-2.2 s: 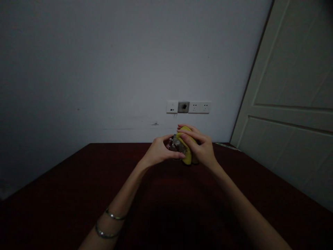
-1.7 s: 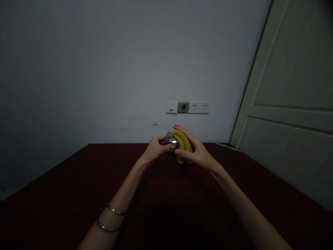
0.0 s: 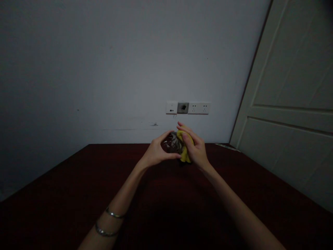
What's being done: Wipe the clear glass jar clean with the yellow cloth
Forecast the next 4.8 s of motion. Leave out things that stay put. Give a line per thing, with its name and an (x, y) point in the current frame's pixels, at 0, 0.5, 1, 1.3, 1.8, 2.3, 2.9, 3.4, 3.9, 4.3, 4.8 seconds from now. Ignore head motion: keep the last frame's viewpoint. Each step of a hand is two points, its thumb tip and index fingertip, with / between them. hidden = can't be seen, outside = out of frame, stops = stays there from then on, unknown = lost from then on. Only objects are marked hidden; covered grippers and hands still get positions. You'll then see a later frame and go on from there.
clear glass jar: (174, 143) (170, 144) (167, 146) (177, 147) (169, 144) (172, 138) (173, 141) (173, 143) (172, 144) (171, 144) (175, 148)
yellow cloth: (185, 147) (182, 142) (179, 143) (187, 148) (182, 144) (183, 143) (183, 145) (182, 143) (184, 144) (183, 145) (186, 148)
left hand: (181, 158)/(176, 132) (181, 157)/(178, 132) (180, 155)/(178, 137) (183, 160)/(180, 137) (181, 154)/(179, 138) (179, 145)/(176, 135) (180, 147)/(177, 136) (176, 137)/(176, 144) (179, 161)/(170, 131) (178, 160)/(173, 137) (184, 167)/(179, 136)
right hand: (182, 135)/(176, 129) (175, 144)/(169, 138) (172, 147)/(165, 143) (180, 134)/(175, 132) (176, 147)/(169, 144) (178, 140)/(173, 134) (179, 138)/(174, 131) (172, 154)/(174, 128) (174, 148)/(175, 130) (174, 146)/(173, 130) (182, 134)/(174, 132)

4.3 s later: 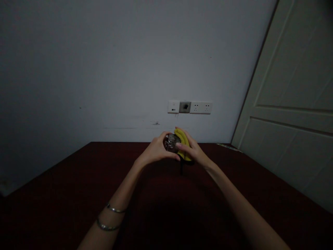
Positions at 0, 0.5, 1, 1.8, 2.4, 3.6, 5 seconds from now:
left hand: (179, 159)/(175, 135) (185, 166)/(180, 135) (184, 157)/(178, 136) (185, 157)/(178, 135) (183, 158)/(178, 134) (175, 158)/(177, 138) (178, 161)/(176, 134)
right hand: (175, 145)/(174, 128) (183, 133)/(175, 131) (176, 145)/(168, 144) (184, 132)/(177, 130) (184, 133)/(176, 129) (176, 149)/(178, 125) (178, 144)/(172, 136)

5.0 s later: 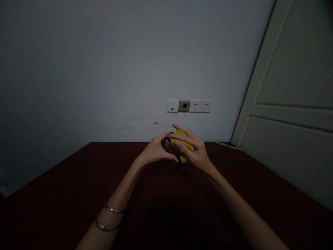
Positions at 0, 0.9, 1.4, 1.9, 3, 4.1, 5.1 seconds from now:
clear glass jar: (169, 144) (176, 146) (175, 143) (173, 140) (176, 145) (172, 142) (172, 141)
yellow cloth: (183, 144) (188, 147) (186, 145) (185, 145) (190, 147) (185, 142) (186, 143)
left hand: (178, 160)/(176, 133) (183, 160)/(181, 137) (182, 156)/(180, 138) (181, 147)/(179, 136) (183, 157)/(181, 137) (174, 152)/(176, 136) (178, 157)/(174, 131)
right hand: (178, 143)/(171, 135) (183, 134)/(176, 130) (181, 136)/(175, 131) (181, 139)/(177, 134) (183, 133)/(177, 127) (175, 148)/(178, 126) (181, 136)/(177, 127)

